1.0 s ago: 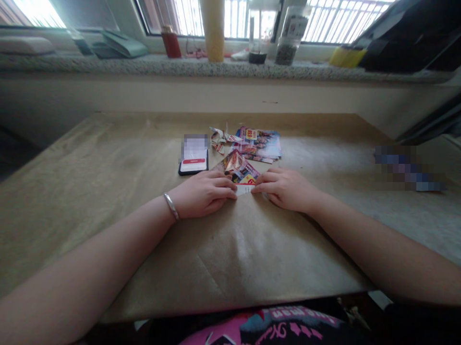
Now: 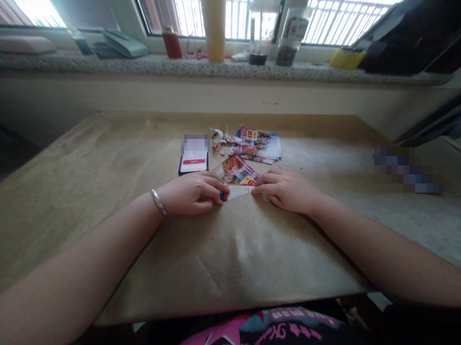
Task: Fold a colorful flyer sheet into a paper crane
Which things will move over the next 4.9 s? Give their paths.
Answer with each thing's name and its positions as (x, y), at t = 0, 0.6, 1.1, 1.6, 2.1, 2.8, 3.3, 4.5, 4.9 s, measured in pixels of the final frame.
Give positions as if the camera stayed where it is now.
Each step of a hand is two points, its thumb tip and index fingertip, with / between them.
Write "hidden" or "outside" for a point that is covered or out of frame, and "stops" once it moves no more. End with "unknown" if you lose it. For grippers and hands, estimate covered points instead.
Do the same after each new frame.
colorful folded flyer sheet: (238, 176) (237, 178) (238, 177) (241, 178) (243, 177) (249, 182) (250, 183) (250, 172) (249, 176)
left hand: (212, 201)/(223, 209) (209, 200)/(214, 211) (214, 199)/(224, 207) (222, 194)/(224, 200) (225, 200)/(237, 193) (229, 197)/(237, 197) (231, 197)/(243, 200) (227, 191)/(237, 183) (226, 194)/(236, 187)
right hand: (265, 192)/(253, 194) (266, 192)/(253, 194) (269, 191)/(255, 194) (281, 182)/(275, 189) (278, 176)/(268, 174) (267, 178)/(262, 171) (262, 176)/(255, 157) (271, 167)/(264, 163) (266, 187)/(257, 170)

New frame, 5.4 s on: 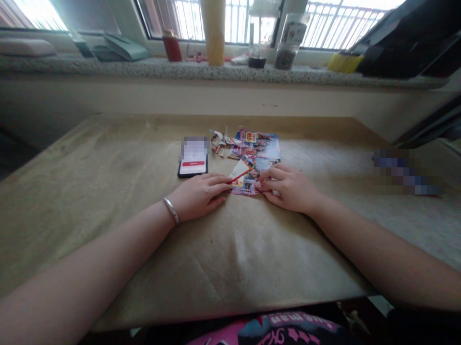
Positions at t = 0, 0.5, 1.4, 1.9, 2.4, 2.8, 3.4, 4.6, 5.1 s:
colorful folded flyer sheet: (249, 179) (254, 179) (258, 180) (258, 180) (253, 179) (245, 185) stops
left hand: (226, 198)/(234, 189) (227, 202)/(239, 190) (228, 205)/(240, 192) (228, 204)/(240, 192) (228, 204)/(243, 193) (227, 203)/(242, 196) (228, 200)/(238, 195) (224, 198)/(236, 196) (221, 198)/(231, 198)
right hand: (264, 192)/(261, 195) (272, 192)/(274, 195) (268, 181)/(275, 185) (270, 178)/(272, 176) (252, 188)/(255, 191) (246, 187)/(248, 187) stops

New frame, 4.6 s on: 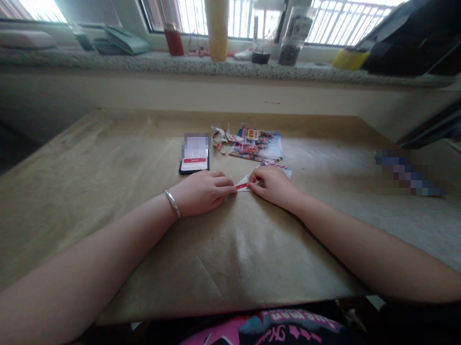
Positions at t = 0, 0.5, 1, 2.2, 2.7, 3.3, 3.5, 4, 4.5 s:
left hand: (226, 195)/(238, 193) (222, 194)/(233, 195) (220, 193)/(228, 195) (231, 199)/(240, 192) (231, 199)/(240, 193) (230, 199)/(241, 193) (230, 199)/(241, 192) (227, 193)/(234, 193) (227, 193)/(228, 193)
right hand: (250, 185)/(251, 186) (250, 184)/(252, 186) (249, 186)/(252, 186) (247, 194)/(241, 192) (253, 193)/(246, 193) (263, 191)/(255, 193) (266, 192)/(258, 194) (270, 189)/(260, 194) (266, 191)/(257, 195)

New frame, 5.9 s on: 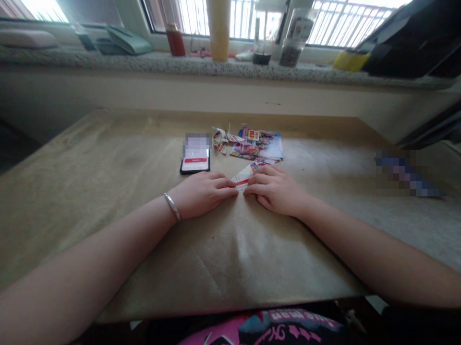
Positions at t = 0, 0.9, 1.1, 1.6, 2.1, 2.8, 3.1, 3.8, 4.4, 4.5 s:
left hand: (228, 196)/(239, 193) (221, 195)/(236, 195) (218, 194)/(232, 195) (214, 192)/(225, 196) (209, 191)/(222, 196) (207, 192)/(217, 197) (221, 199)/(235, 196) stops
right hand: (256, 194)/(246, 194) (266, 192)/(256, 196) (268, 192)/(257, 196) (277, 190)/(262, 197) (284, 189)/(268, 197) (288, 190)/(277, 199) (282, 191)/(266, 196) (286, 189)/(275, 197) (282, 185)/(274, 188) (279, 183)/(272, 184)

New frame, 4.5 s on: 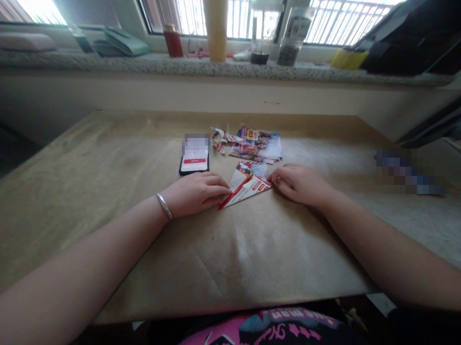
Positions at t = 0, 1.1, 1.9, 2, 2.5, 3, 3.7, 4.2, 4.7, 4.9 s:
colorful folded flyer sheet: (249, 184) (243, 191) (244, 198) (244, 198) (247, 193) (248, 189) stops
left hand: (224, 198)/(234, 195) (232, 202)/(242, 183) (232, 199)/(237, 177) (232, 198)/(237, 173) (228, 188)/(227, 194) (232, 206)/(244, 198) (233, 226)/(249, 200) (232, 204)/(242, 199) (242, 198)/(239, 199) (247, 199)/(247, 192)
right hand: (279, 183)/(271, 184) (259, 173)/(254, 182) (258, 194)/(245, 183) (258, 194)/(245, 182) (261, 187)/(250, 178) (260, 187)/(252, 170) (265, 187)/(253, 183) (268, 185)/(257, 181) (264, 187)/(257, 188) (264, 188)/(256, 189)

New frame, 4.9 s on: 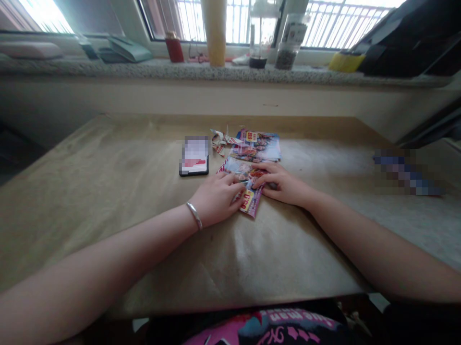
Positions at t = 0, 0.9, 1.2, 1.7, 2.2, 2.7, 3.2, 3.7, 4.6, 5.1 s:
left hand: (245, 200)/(245, 193) (245, 207)/(250, 190) (243, 202)/(250, 186) (245, 206)/(251, 188) (244, 207)/(250, 189) (245, 207)/(249, 188) (243, 203)/(246, 175) (248, 207)/(253, 182) (243, 206)/(247, 169) (249, 209)/(249, 163)
right hand: (262, 190)/(255, 190) (259, 177)/(257, 176) (260, 174)/(258, 176) (261, 172)/(264, 158) (261, 170)/(265, 168) (255, 176)/(265, 175) (257, 181)/(261, 176) (257, 177)/(264, 171) (254, 184)/(260, 179) (256, 185)/(255, 185)

